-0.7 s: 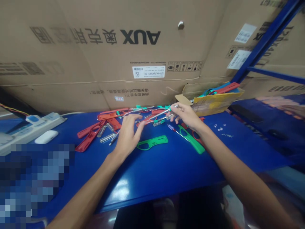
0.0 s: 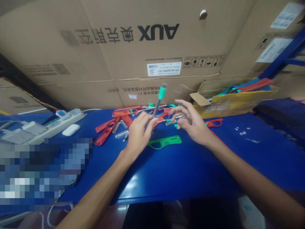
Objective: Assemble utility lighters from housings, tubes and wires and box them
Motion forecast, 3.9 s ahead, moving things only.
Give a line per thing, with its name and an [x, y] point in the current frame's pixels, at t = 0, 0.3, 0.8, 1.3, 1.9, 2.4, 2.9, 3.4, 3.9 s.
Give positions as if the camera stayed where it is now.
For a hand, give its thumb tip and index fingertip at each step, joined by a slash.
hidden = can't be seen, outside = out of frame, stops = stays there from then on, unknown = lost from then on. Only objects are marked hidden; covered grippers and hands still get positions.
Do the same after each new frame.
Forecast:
metal tube with green tip and wires: [157, 108] [141, 112] [145, 125] [157, 129] [152, 128] [148, 128] [145, 130] [145, 133] [145, 135]
left hand: [157, 119]/[157, 122] [158, 117]/[161, 118] [164, 123]/[170, 118] [157, 120]/[163, 121] [162, 129]/[166, 118] [157, 124]/[161, 119] [155, 122]/[158, 116] [162, 125]/[161, 115] [168, 132]/[167, 126]
right hand: [176, 120]/[174, 103] [163, 132]/[160, 119] [167, 124]/[165, 125] [177, 120]/[175, 120] [170, 132]/[166, 120] [175, 123]/[170, 121] [171, 126]/[170, 120] [171, 125]/[167, 123] [167, 131]/[165, 131]

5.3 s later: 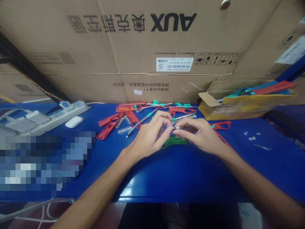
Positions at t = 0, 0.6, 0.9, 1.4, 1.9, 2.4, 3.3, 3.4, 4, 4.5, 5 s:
metal tube with green tip and wires: [152, 133] [148, 133] [148, 132] [148, 133] [147, 134] [148, 134] [146, 133] [148, 132] [139, 133] [138, 140] [137, 146]
left hand: [171, 130]/[170, 129] [170, 128]/[171, 129] [169, 128]/[170, 128] [170, 129]/[170, 129] [171, 131]/[171, 130] [172, 130]/[172, 130] [170, 130]/[173, 129] [170, 130]/[173, 127] [155, 132]/[159, 132] [152, 139]/[157, 136] [150, 145]/[151, 144]
right hand: [173, 134]/[175, 134] [176, 129]/[173, 133] [176, 130]/[173, 133] [175, 132]/[174, 135] [176, 133]/[174, 137] [175, 134]/[175, 137] [172, 133]/[172, 133] [172, 133]/[171, 131] [169, 138]/[168, 136] [167, 144]/[166, 143] [166, 145]/[168, 146]

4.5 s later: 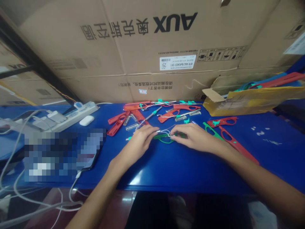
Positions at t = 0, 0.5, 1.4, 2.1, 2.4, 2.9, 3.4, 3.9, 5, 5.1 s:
green lighter housing half: [172, 137] [172, 137] [172, 137] [172, 137] [172, 137] [172, 137] [172, 137] [172, 137] [184, 148] [184, 148]
metal tube with green tip and wires: [144, 135] [143, 141] [140, 143] [139, 142] [138, 142] [141, 143] [143, 144] [146, 146] [151, 148] [151, 148]
left hand: [157, 133]/[162, 131] [155, 140]/[156, 139] [153, 141]/[153, 142] [151, 139]/[152, 141] [150, 139]/[151, 141] [153, 141]/[154, 143] [157, 142]/[158, 143] [160, 146]/[161, 147] [164, 149]/[164, 150] [165, 149]/[164, 150]
right hand: [172, 138]/[171, 138] [171, 140]/[172, 140] [171, 138]/[173, 139] [174, 138]/[172, 141] [173, 139]/[171, 141] [174, 137]/[173, 140] [176, 140]/[173, 143] [182, 142]/[179, 146] [184, 147]/[185, 152] [186, 148]/[187, 152]

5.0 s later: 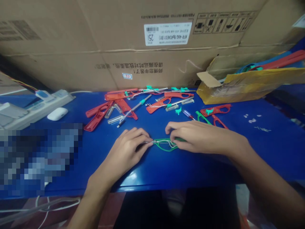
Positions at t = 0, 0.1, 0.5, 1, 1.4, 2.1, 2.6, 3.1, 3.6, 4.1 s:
metal tube with green tip and wires: [137, 144] [137, 144] [137, 146] [139, 147] [139, 147] [137, 148] [138, 147] [138, 147] [138, 148] [135, 150]
right hand: [175, 141]/[176, 147] [177, 142]/[177, 146] [179, 141]/[178, 145] [176, 140]/[177, 145] [174, 139]/[174, 142] [170, 133]/[170, 135] [171, 150]/[183, 149] [169, 145]/[177, 145] [173, 142]/[174, 148] [175, 150]/[171, 152]

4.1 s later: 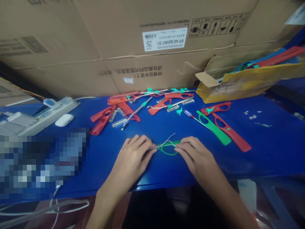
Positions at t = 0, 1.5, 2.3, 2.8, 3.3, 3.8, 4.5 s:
metal tube with green tip and wires: [140, 150] [138, 152] [139, 154] stops
left hand: [155, 149]/[156, 149] [163, 145]/[166, 147] [166, 149]/[166, 150] [164, 148]/[165, 147] [163, 147]/[165, 146] [163, 147]/[166, 147] [165, 148]/[167, 147]
right hand: [178, 148]/[174, 151] [178, 144]/[177, 150] [178, 144]/[174, 146] [178, 143]/[172, 146] [175, 144]/[170, 141] [175, 145]/[169, 146] [175, 151]/[171, 141]

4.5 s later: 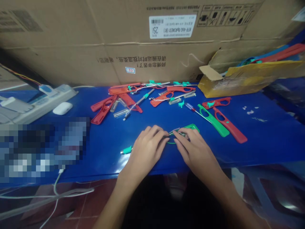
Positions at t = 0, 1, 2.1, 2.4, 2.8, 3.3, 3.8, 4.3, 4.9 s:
green lighter housing half: [181, 133] [180, 132] [177, 133] [179, 136] [177, 132] [177, 132] [177, 132] [177, 132] [174, 123]
metal tube with green tip and wires: [142, 144] [141, 146] [138, 143] [141, 141] [137, 140] [136, 138] [140, 130] stops
small green plastic trigger: [181, 104] [181, 104] [181, 104] [181, 104] [181, 104] [180, 104] [180, 102] [174, 108] [164, 126]
left hand: [167, 138]/[168, 137] [166, 138]/[165, 134] [156, 140]/[157, 140] [158, 138]/[158, 140] [155, 138]/[155, 137] [152, 134]/[152, 134] [160, 113]/[158, 103] [171, 107]/[175, 104] [157, 124]/[158, 127]
right hand: [177, 141]/[172, 132] [173, 141]/[171, 134] [172, 143]/[171, 136] [172, 143]/[172, 135] [177, 142]/[178, 132] [179, 106]/[180, 100] [179, 106]/[178, 102] [177, 111]/[168, 104] [175, 130]/[175, 124]

